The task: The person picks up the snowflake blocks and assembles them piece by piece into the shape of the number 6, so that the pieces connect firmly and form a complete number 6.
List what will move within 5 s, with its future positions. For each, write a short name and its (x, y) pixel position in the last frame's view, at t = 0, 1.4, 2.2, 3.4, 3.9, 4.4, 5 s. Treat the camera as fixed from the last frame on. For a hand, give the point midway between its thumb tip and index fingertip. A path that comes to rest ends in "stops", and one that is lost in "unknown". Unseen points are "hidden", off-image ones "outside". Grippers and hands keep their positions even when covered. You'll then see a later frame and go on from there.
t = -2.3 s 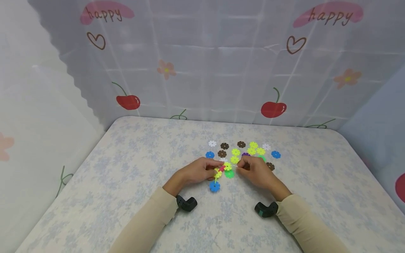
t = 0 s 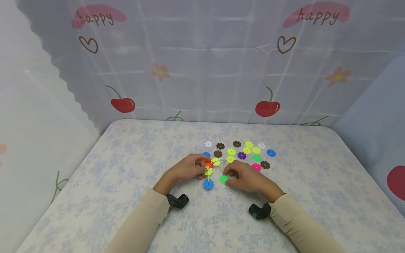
green snowflake block: (225, 180) (232, 167) (232, 166) (231, 168) (231, 166) (227, 165) (224, 165)
left hand: (211, 166) (213, 169) (214, 169) (216, 172) (215, 169) (208, 170) (202, 178)
right hand: (227, 180) (237, 165) (238, 164) (236, 167) (242, 162) (262, 164) (263, 162)

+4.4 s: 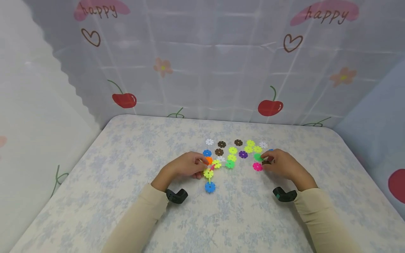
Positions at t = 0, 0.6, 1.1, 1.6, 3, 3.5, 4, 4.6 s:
multicolored snowflake block chain: (213, 169) (211, 171) (211, 171) (211, 171) (214, 176) stops
brown snowflake block: (266, 163) (262, 162) (241, 166) (235, 166) (234, 167) stops
left hand: (210, 169) (203, 176) (211, 166) (214, 165) (217, 168) stops
right hand: (264, 164) (265, 161) (247, 167) (241, 168) (240, 168) (239, 170) stops

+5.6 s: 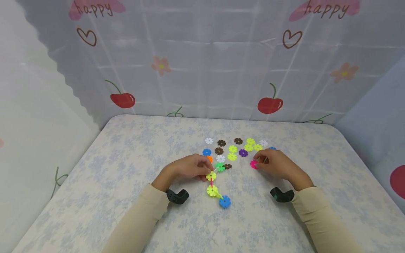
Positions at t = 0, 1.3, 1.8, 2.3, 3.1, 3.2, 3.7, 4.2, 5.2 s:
brown snowflake block: (228, 167) (224, 167) (225, 167) (225, 169) (225, 171) (225, 171) (223, 169) (220, 167) (219, 166)
pink snowflake block: (254, 164) (235, 168) (234, 168) (233, 170) (232, 172) (232, 172) (230, 170) (226, 168) (225, 165)
green snowflake block: (261, 155) (261, 155) (261, 155) (261, 155) (261, 155) (261, 155) (261, 155) (260, 155) (245, 164)
right hand: (257, 164) (239, 166) (237, 167) (236, 168) (234, 170) (233, 170) (244, 160) (262, 156) (249, 163)

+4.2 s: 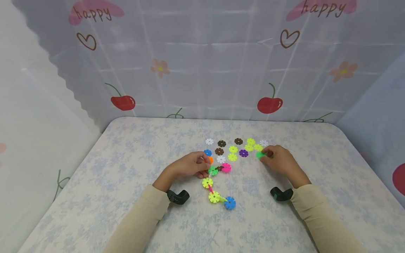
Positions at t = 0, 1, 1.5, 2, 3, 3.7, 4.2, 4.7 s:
green snowflake block: (260, 155) (245, 164) (236, 167) (235, 167) (233, 168) (232, 168) (230, 169) (227, 168)
left hand: (212, 167) (213, 167) (215, 166) (217, 168) (220, 169) (217, 169) (215, 171) (212, 170)
right hand: (263, 155) (249, 163) (242, 169) (240, 170) (238, 172) (256, 157) (277, 148) (276, 151)

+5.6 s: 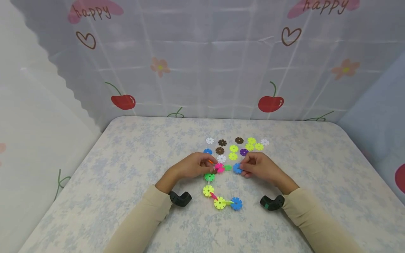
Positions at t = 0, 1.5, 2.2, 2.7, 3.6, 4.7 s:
multicolored snowflake block chain: (209, 190) (214, 196) (215, 197) (216, 199) stops
green snowflake block: (210, 177) (213, 182) (213, 183) (214, 185) stops
brown snowflake block: (215, 172) (216, 176) (216, 176) (217, 178) stops
neon yellow snowflake block: (259, 147) (259, 147) (259, 147) (259, 147) (259, 147) (263, 155)
right hand: (243, 168) (238, 168) (239, 168) (238, 169) (249, 157) (264, 156)

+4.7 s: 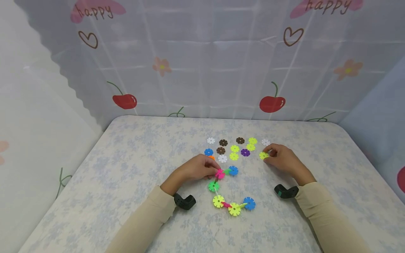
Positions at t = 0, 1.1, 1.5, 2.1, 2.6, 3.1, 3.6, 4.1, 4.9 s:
pink snowflake block: (220, 174) (218, 170) (217, 171) (217, 172) (218, 174) (217, 173) (212, 176) stops
green snowflake block: (227, 172) (224, 168) (224, 167) (224, 168) (224, 170) (223, 169) (217, 171) stops
blue snowflake block: (233, 171) (230, 167) (230, 167) (229, 167) (229, 168) (229, 168) (223, 169) stops
neon yellow snowflake block: (264, 155) (240, 168) (239, 169) (237, 169) (236, 170) (237, 170) (231, 170) stops
purple snowflake block: (245, 153) (245, 153) (245, 153) (245, 153) (245, 153) (245, 153) (250, 158) (252, 167) (245, 169)
right hand: (265, 156) (247, 169) (245, 171) (243, 171) (242, 172) (250, 160) (254, 161) (255, 162) (249, 168)

